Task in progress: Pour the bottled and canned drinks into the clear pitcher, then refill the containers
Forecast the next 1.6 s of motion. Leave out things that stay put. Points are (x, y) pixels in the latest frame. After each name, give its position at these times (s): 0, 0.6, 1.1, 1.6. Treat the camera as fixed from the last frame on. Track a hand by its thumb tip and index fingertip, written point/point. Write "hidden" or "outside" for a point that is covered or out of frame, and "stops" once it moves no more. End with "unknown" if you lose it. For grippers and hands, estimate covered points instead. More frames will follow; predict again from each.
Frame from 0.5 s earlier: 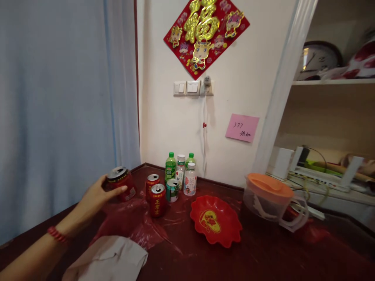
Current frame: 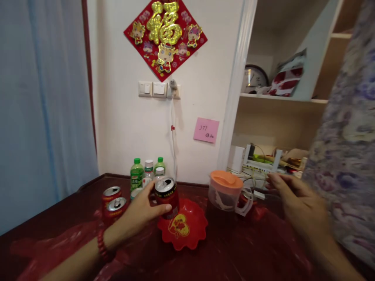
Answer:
red can with black rim: (167, 197) (178, 212) (180, 214) (179, 215)
left hand: (170, 204)/(166, 182) (182, 216)/(178, 198) (182, 219)/(179, 200) (183, 228)/(180, 202)

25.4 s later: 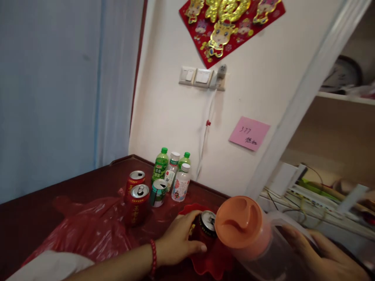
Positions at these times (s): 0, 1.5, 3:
clear pitcher with orange lid: hidden (256, 213) (289, 222)
left hand: (210, 254)/(207, 215) (206, 235)/(204, 207) (216, 244)/(212, 209)

